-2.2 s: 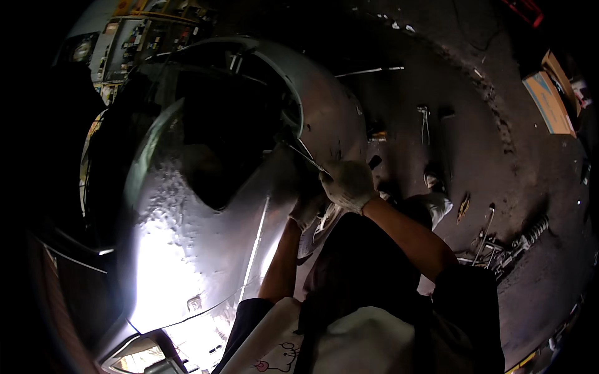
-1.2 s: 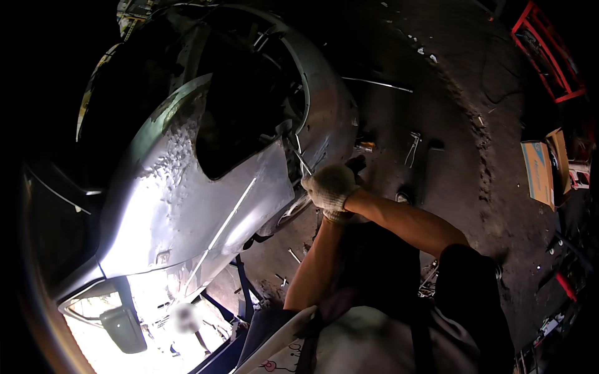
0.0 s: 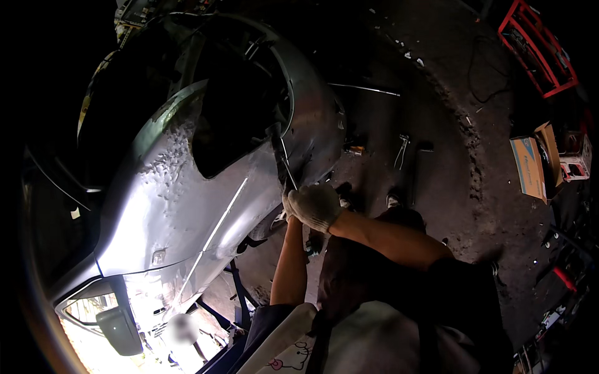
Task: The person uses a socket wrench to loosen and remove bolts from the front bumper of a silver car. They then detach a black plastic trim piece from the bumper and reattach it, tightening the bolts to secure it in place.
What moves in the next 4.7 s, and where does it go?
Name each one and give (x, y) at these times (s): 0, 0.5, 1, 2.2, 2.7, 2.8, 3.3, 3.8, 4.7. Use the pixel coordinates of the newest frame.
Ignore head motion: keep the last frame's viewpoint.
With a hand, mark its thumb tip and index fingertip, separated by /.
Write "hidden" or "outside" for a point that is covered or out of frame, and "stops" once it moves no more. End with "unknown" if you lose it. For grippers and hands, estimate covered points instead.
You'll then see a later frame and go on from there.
chrome socket wrench with extension: (292, 180) (328, 197) (359, 212) (313, 232) (315, 230) (313, 231) (304, 238) (290, 246) (299, 243)
left hand: (299, 187)/(297, 183) (285, 190)/(282, 183) (228, 215)/(238, 217) (300, 204)/(302, 195) (286, 207)/(290, 198) (282, 210)/(286, 201) (274, 218)/(275, 209) (258, 234)/(259, 221) (263, 230)/(267, 209)
right hand: (295, 204)/(301, 204) (362, 223)/(366, 223) (358, 228)/(362, 224) (325, 238)/(322, 234) (325, 240)/(317, 237) (326, 239)/(316, 237) (320, 251)/(313, 241) (314, 257)/(305, 247) (322, 257)/(315, 244)

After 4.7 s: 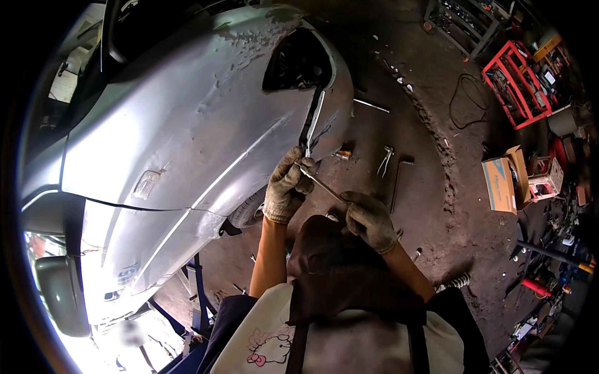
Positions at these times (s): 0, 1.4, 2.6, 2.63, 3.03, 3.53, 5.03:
chrome socket wrench with extension: (329, 190) (367, 192) (368, 150) (367, 149) (366, 175) (356, 175) (343, 189)
silver front bumper: (335, 112) (335, 112) (335, 112) (335, 112) (323, 128) (327, 134) (323, 126)
left hand: (294, 169)/(300, 151) (329, 200)/(331, 190) (343, 166)/(345, 166) (338, 165)/(340, 165) (314, 158)/(301, 149) (313, 168)/(308, 156) (329, 180)/(330, 179)
right hand: (352, 207)/(343, 196) (375, 203)/(369, 197) (371, 160)/(370, 155) (371, 160)/(370, 155) (371, 180)/(370, 184) (365, 182)/(363, 186) (356, 194)/(350, 191)

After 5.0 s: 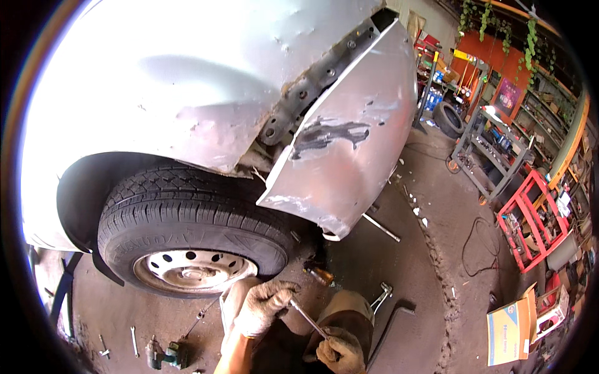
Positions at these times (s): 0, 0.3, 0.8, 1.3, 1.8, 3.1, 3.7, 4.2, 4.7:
chrome socket wrench with extension: (313, 323) (318, 327) (316, 335) (310, 338) (303, 338) (209, 286) (226, 282) (244, 282) (259, 288)
black plastic trim bracket: hidden hidden hidden hidden hidden (317, 246) (321, 252) (386, 236) (440, 155)
left hand: (293, 291)/(295, 291) (293, 304)/(297, 299) (289, 320)/(294, 316) (288, 314)/(296, 315) (281, 299)/(290, 303) (175, 210)/(183, 236) (211, 240)/(214, 235) (253, 227)/(250, 243) (253, 223)/(266, 217)
right hand: (332, 340)/(323, 330) (337, 341)/(327, 329) (338, 343)/(326, 335) (330, 349)/(318, 343) (309, 347)/(302, 351) (318, 266)/(319, 263) (320, 253)/(322, 251) (389, 261)/(388, 262) (458, 202)/(462, 182)

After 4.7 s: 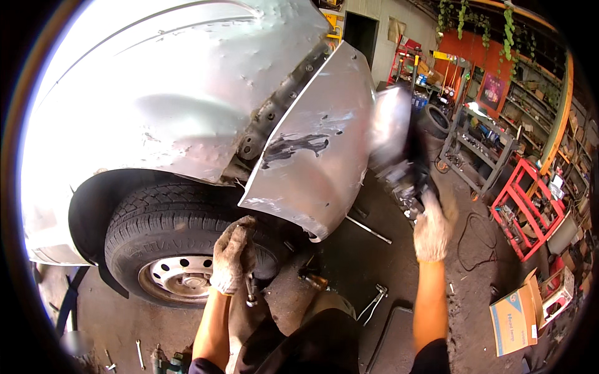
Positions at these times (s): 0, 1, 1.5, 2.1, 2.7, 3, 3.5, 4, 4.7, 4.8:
chrome socket wrench with extension: (250, 285) (271, 320) (275, 335) (266, 326) (284, 325) (291, 333) (241, 321) (243, 303) (247, 278) (247, 278)
black plastic trim bracket: (402, 154) (325, 155) (341, 211) (303, 182) (313, 173) (238, 207) (267, 200) (280, 143) (306, 155) (306, 154)
left hand: (241, 227)/(254, 223) (279, 249)/(290, 232) (283, 268)/(307, 280) (248, 260)/(257, 266) (270, 252)/(291, 256) (286, 265)/(305, 269) (210, 249)/(234, 232) (266, 231)/(262, 200) (298, 238)/(283, 225) (300, 239)/(286, 227)
right hand: (425, 195)/(428, 176) (363, 95)/(358, 66) (393, 97)/(369, 86) (359, 114)/(328, 78) (340, 135)/(325, 101) (253, 218)/(246, 200) (299, 183)/(278, 165) (313, 118)/(279, 110) (343, 121)/(315, 110) (349, 117)/(318, 105)

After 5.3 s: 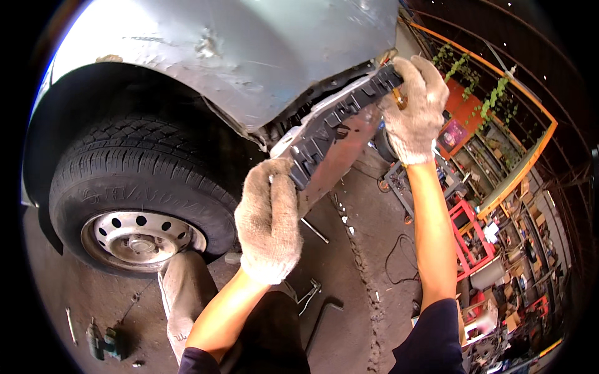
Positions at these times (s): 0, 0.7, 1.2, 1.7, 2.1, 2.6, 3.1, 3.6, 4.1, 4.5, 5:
chrome socket wrench with extension: (241, 244) (242, 237) (251, 242) (261, 248) (278, 243) (292, 271) (291, 272) (281, 280) (313, 275) (305, 260) (324, 224)
black plastic trim bracket: (337, 120) (361, 127) (348, 118) (334, 97) (341, 94) (352, 107) (351, 111) (334, 244) (289, 303) (292, 303) (296, 302)
silver front bumper: (342, 154) (342, 154) (342, 154) (342, 154) (342, 154) (356, 137) (351, 149) (343, 140) stops
left hand: (281, 182)/(283, 169) (303, 206)/(315, 192) (277, 182)/(281, 172) (231, 144)/(242, 143) (262, 140)/(269, 138) (296, 168)/(304, 167) (294, 164)/(300, 166) (261, 182)/(280, 179) (287, 184)/(301, 186) (265, 176)/(292, 178) (314, 157)/(315, 151)
right hand: (389, 96)/(400, 62) (394, 103)/(414, 69) (389, 89)/(407, 57) (375, 66)/(388, 42) (396, 62)/(399, 49) (406, 70)/(405, 58) (405, 74)/(403, 59) (354, 251)/(349, 252) (303, 307)/(307, 310) (295, 299)/(306, 273) (334, 275)/(328, 262)

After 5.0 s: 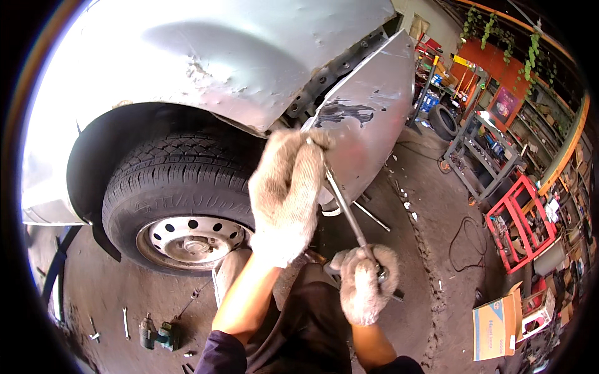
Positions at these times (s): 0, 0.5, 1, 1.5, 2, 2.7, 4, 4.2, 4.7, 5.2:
chrome socket wrench with extension: (348, 213) (370, 171) (355, 150) (341, 146) (362, 127) (354, 124) (336, 100) (324, 88) (368, 117) (368, 113)
silver front bumper: (365, 122) (375, 126) (381, 117) (397, 115) (392, 110) (390, 107) (390, 90) (394, 85) (391, 102) (391, 100)
left hand: (320, 146)/(327, 140) (319, 99)/(336, 105) (321, 92)/(337, 97) (316, 78)/(332, 84) (320, 88)/(338, 88) (323, 85)/(339, 84) (316, 90)/(330, 93) (315, 90)/(330, 89) (350, 88)/(368, 89) (347, 86)/(367, 96)
right hand: (366, 266)/(364, 253) (383, 209)/(390, 202) (366, 172)/(376, 166) (344, 172)/(357, 171) (373, 148)/(383, 145) (365, 146)/(378, 150) (354, 134)/(363, 130) (332, 136)/(345, 130) (377, 132)/(379, 136) (389, 132)/(408, 137)

